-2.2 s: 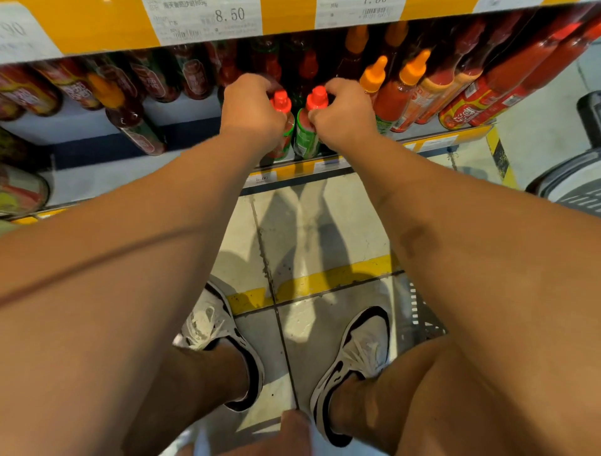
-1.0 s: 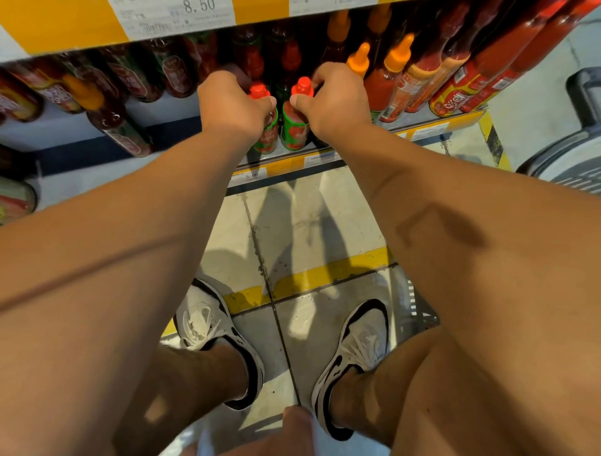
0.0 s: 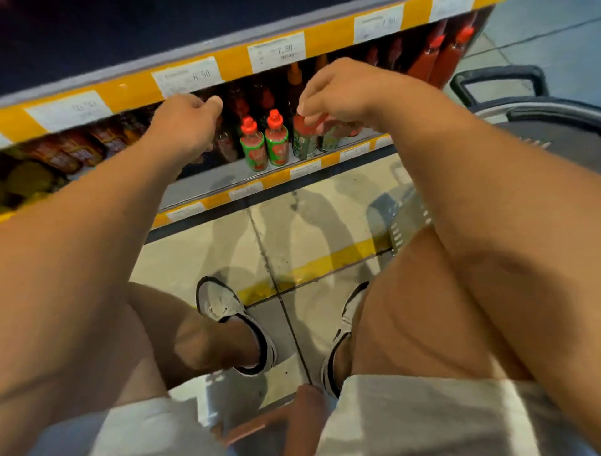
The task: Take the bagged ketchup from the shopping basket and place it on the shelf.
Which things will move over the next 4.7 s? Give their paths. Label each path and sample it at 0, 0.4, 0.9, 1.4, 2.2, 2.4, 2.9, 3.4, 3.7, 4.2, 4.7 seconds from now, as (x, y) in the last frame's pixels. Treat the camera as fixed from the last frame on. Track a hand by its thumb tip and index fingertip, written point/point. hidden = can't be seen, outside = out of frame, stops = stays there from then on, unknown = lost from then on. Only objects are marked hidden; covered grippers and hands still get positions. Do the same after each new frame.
red-capped sauce bottle with green label: hidden (503, 262) (503, 262) (503, 262) (505, 262) (512, 255) outside (578, 70) (298, 114) (223, 153) (223, 154)
orange-capped sauce bottle with green label: hidden (498, 318) (498, 318) (498, 318) hidden hidden hidden (314, 182) (109, 183) (131, 188) (174, 171)
left hand: (218, 96)/(218, 126) (393, 69)/(359, 108) (600, 266)/(572, 261) (494, 290)/(482, 284) (460, 292)/(454, 285) (468, 275)/(461, 266) unknown
right hand: (304, 110)/(306, 114) (499, 182)/(499, 176) outside (556, 270)/(551, 258) (522, 260)/(520, 252) (531, 254)/(532, 251) outside outside (327, 62)/(325, 91) (229, 147)/(231, 150) (227, 147)/(225, 146)

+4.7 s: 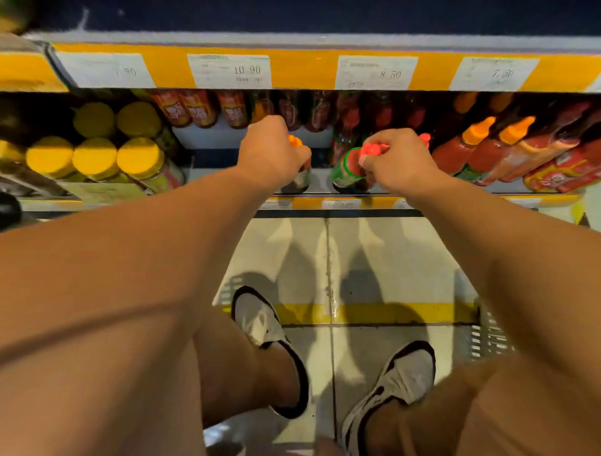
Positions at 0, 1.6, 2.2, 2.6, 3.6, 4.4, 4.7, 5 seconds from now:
orange-capped sauce bottle with green label: (299, 169) (314, 154) (317, 152) (319, 151) hidden hidden hidden hidden
left hand: (301, 148)/(285, 149) (331, 121)/(311, 122) unknown
right hand: (361, 160)/(359, 158) (353, 141)/(353, 142) (353, 143)/(360, 140) (390, 145)/(389, 120) outside outside outside outside

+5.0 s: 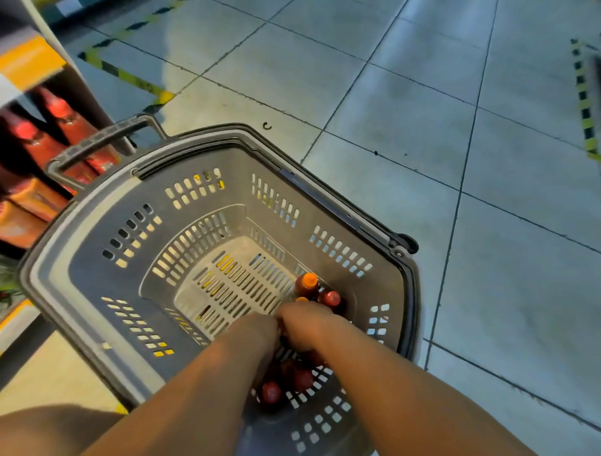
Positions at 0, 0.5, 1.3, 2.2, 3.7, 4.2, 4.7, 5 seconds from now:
orange-capped sauce bottle with green label: hidden (219, 324) hidden outside outside outside outside hidden
orange-capped sauce bottle with green label: hidden (252, 318) hidden outside outside outside outside outside
left hand: (264, 345)/(266, 330) (220, 292)/(222, 284) unknown
right hand: (292, 334)/(284, 328) (252, 294)/(256, 284) unknown

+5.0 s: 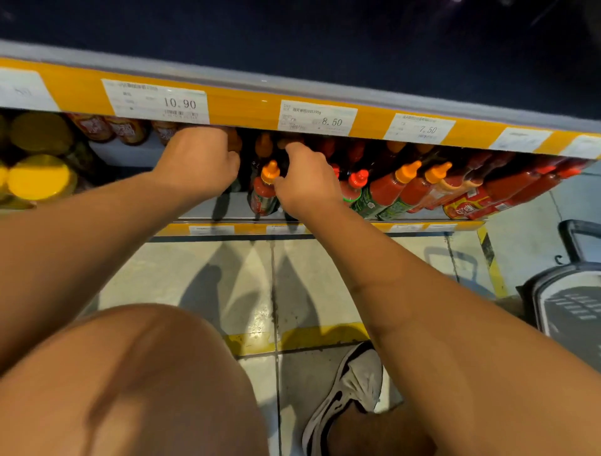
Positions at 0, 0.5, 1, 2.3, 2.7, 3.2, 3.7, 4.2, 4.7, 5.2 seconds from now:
orange-capped sauce bottle with green label: hidden hidden outside outside (560, 452) outside outside outside hidden outside
left hand: (230, 150)/(220, 149) (401, 193)/(402, 191) outside outside outside outside outside/(596, 437) outside unknown
right hand: (284, 177)/(281, 156) (482, 246)/(479, 234) outside outside outside/(565, 451) outside/(561, 454) outside outside unknown

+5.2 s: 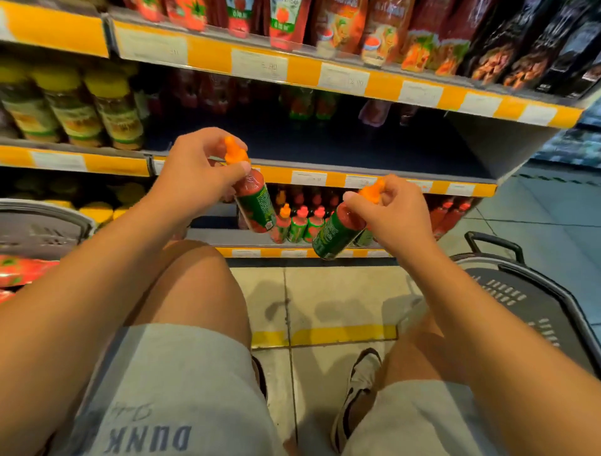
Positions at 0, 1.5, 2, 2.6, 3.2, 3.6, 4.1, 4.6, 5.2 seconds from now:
orange-capped sauce bottle with green label: (252, 193) (233, 219) (242, 220) (245, 221) (244, 220) (245, 221) (246, 220) (250, 232) (250, 232)
orange-capped sauce bottle with green label: (345, 224) (270, 222) (261, 222) (260, 221) (260, 223) (262, 223) (263, 223) (267, 227) (267, 227)
left hand: (246, 162)/(246, 148) (236, 219)/(234, 208) (244, 217)/(241, 208) (245, 210)/(240, 206) (250, 210)/(239, 213) (249, 208)/(248, 208) (247, 211)/(246, 210) (270, 197)/(267, 189) (511, 254)/(490, 249)
right hand: (347, 191)/(368, 205) (278, 214)/(275, 218) (267, 213)/(264, 209) (265, 212)/(263, 213) (261, 210)/(269, 214) (265, 212)/(271, 214) (267, 215)/(267, 205) (300, 192)/(297, 185) (519, 304)/(518, 296)

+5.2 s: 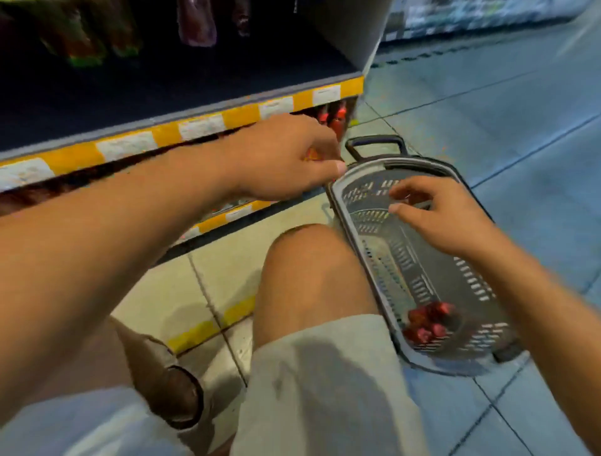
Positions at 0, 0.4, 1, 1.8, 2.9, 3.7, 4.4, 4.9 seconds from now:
pink-capped red sauce bottle: hidden (420, 338) hidden hidden (448, 221) (104, 187) outside outside
pink-capped red sauce bottle: hidden (442, 337) hidden hidden (481, 245) (267, 155) (37, 216) (25, 243)
left hand: (348, 162)/(335, 162) (458, 296)/(447, 283) (401, 339)/(397, 333) (387, 340)/(387, 333) (449, 208)/(436, 203) (44, 130)/(51, 159) outside outside
right hand: (390, 209)/(389, 199) (457, 315)/(452, 303) (414, 351)/(404, 338) (412, 341)/(404, 338) (476, 239)/(489, 235) (299, 92)/(316, 116) (59, 174)/(77, 179) (14, 210)/(56, 217)

